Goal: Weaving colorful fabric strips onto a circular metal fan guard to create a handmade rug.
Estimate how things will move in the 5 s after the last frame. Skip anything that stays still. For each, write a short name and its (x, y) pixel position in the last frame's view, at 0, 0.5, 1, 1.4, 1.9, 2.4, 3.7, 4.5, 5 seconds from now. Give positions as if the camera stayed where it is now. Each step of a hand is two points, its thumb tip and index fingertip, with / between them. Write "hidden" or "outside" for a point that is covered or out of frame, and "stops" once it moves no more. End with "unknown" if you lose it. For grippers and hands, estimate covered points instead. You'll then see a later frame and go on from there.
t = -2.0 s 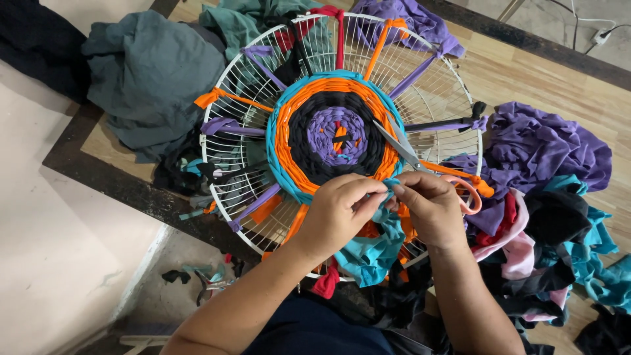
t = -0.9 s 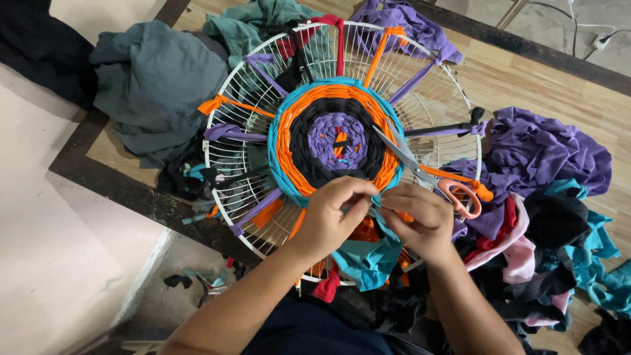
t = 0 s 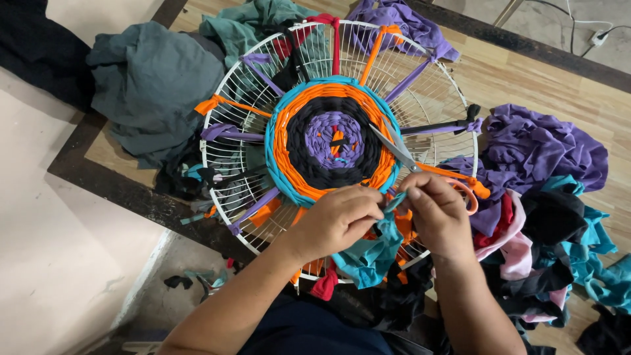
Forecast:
teal fabric strip: (371, 251) (372, 252) (370, 252) (368, 252) (366, 253) (369, 252) (346, 233) (347, 263) (372, 202)
left hand: (377, 223)/(377, 214) (385, 220)/(382, 209) (384, 203)/(382, 194) (381, 197)/(382, 196) (389, 199)/(389, 196) (398, 198)/(396, 192) (329, 165)/(331, 160) (369, 210)/(394, 183) (371, 188)/(374, 180)
right hand: (408, 194)/(401, 190) (396, 197)/(395, 196) (389, 209)/(396, 198) (389, 207)/(401, 196) (403, 206)/(403, 201) (407, 208)/(405, 201) (447, 159)/(440, 163) (409, 204)/(408, 199) (388, 221)/(390, 211)

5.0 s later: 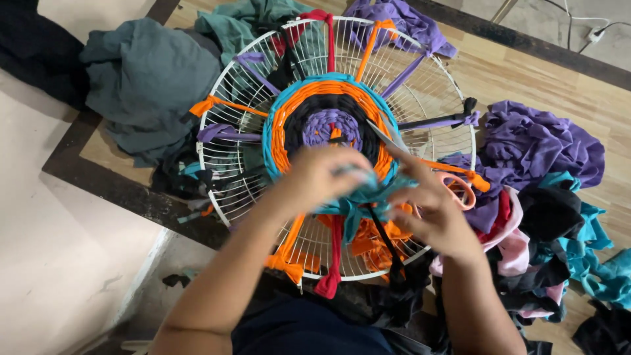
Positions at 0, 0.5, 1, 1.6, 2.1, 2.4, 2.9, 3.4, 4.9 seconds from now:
teal fabric strip: (369, 195) (392, 161) (385, 187) (384, 176) (358, 204) (383, 176) (395, 178) (391, 173) (391, 171)
left hand: (367, 181)/(370, 173) (299, 134)/(304, 125) (361, 189)/(372, 171) (363, 178)/(381, 188) (283, 112)/(301, 110) (285, 123)/(286, 83) (392, 191)/(394, 182) (393, 192)/(391, 182) (391, 200)/(385, 196)
right hand: (386, 215)/(387, 205) (434, 178)/(435, 176) (407, 202)/(408, 194) (395, 211)/(397, 206) (399, 250)/(395, 244) (460, 164)/(460, 164) (416, 183)/(414, 175) (408, 186)/(406, 178) (397, 199)/(401, 194)

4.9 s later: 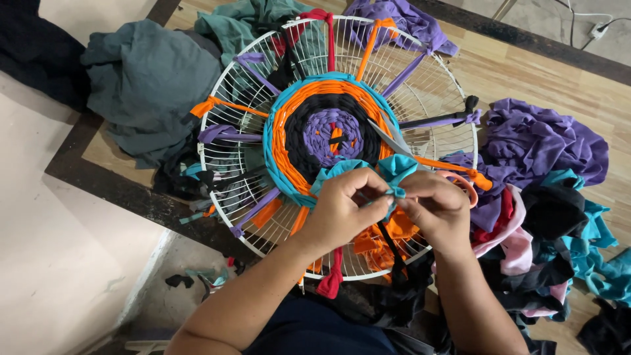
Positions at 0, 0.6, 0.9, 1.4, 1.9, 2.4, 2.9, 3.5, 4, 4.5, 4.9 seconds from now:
teal fabric strip: (392, 174) (392, 174) (392, 174) (391, 174) (391, 174) (393, 172) (390, 172) (390, 172) (393, 180) (391, 175) (397, 188)
left hand: (392, 202)/(386, 197) (386, 201)/(389, 192) (386, 199)/(388, 192) (382, 199)/(387, 191) (382, 197)/(380, 192) (371, 190)/(377, 177) (374, 211)/(381, 203) (380, 215)/(385, 204) (385, 219)/(387, 211) (388, 222)/(390, 209) (369, 211)/(373, 203)
right hand: (399, 201)/(402, 196) (403, 196)/(400, 191) (404, 196)/(401, 191) (398, 198)/(400, 189) (393, 197)/(395, 189) (384, 203)/(389, 196) (390, 205)/(389, 198) (399, 200)/(396, 195) (432, 185)/(424, 186) (404, 194)/(402, 191) (516, 164)/(499, 159)

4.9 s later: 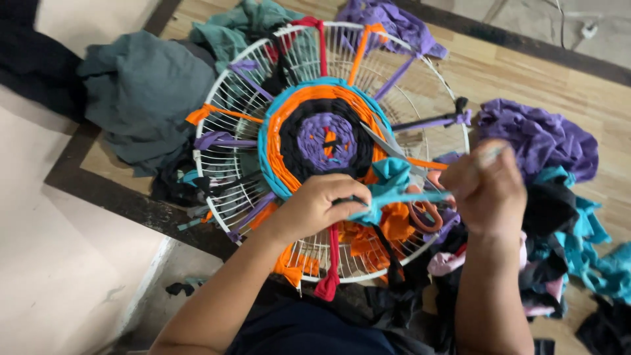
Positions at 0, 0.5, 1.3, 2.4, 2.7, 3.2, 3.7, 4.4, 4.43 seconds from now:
teal fabric strip: (390, 185) (388, 181) (389, 178) (385, 175) (382, 177) (383, 180) (375, 180) (383, 187) (389, 183)
left hand: (364, 209)/(367, 201) (379, 220)/(380, 210) (380, 196)/(373, 196) (381, 203)/(371, 206) (373, 189)/(368, 200) (376, 201)/(365, 196) (348, 171)/(345, 178) (344, 169)/(339, 173) (353, 174)/(347, 177)
right hand: (505, 158)/(489, 155) (394, 218)/(391, 208) (410, 198)/(402, 202) (382, 214)/(388, 208) (377, 221)/(381, 217) (379, 213)/(384, 200) (384, 219)/(390, 214) (436, 171)/(447, 151) (422, 179)/(432, 155)

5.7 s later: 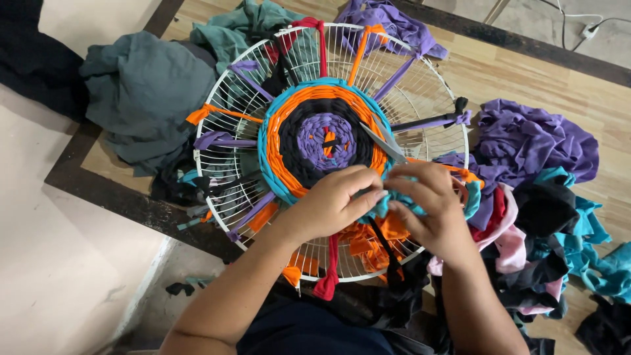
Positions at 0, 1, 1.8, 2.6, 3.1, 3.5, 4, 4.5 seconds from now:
teal fabric strip: (397, 203) (394, 193) (385, 221) (395, 207) (393, 215) (410, 209) (398, 210) (397, 209)
left hand: (382, 198)/(378, 194) (399, 209)/(374, 204) (389, 195)/(376, 194) (376, 196)/(374, 203) (386, 206)/(386, 206) (362, 184)/(357, 196) (384, 204)/(378, 200) (377, 211)/(371, 205)
right hand: (394, 204)/(391, 182) (403, 196)/(406, 196) (392, 210)/(394, 206) (407, 204)/(411, 180) (397, 216)/(400, 203) (444, 193)/(452, 195) (393, 209)/(395, 190) (387, 207)/(390, 195)

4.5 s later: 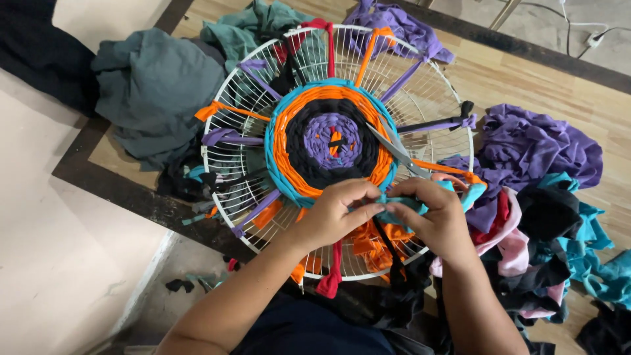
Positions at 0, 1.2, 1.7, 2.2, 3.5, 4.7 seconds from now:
teal fabric strip: (400, 209) (386, 211) (391, 209) (385, 209) (394, 216) (406, 223)
left hand: (382, 210)/(375, 204) (377, 197)/(373, 201) (378, 192)/(378, 199) (379, 190)/(377, 198) (382, 196)/(375, 204) (399, 208)/(398, 193)
right hand: (391, 207)/(394, 195) (399, 212)/(392, 206) (389, 211)/(392, 195) (397, 211)/(393, 203) (392, 205)/(393, 186) (416, 196)/(416, 201)

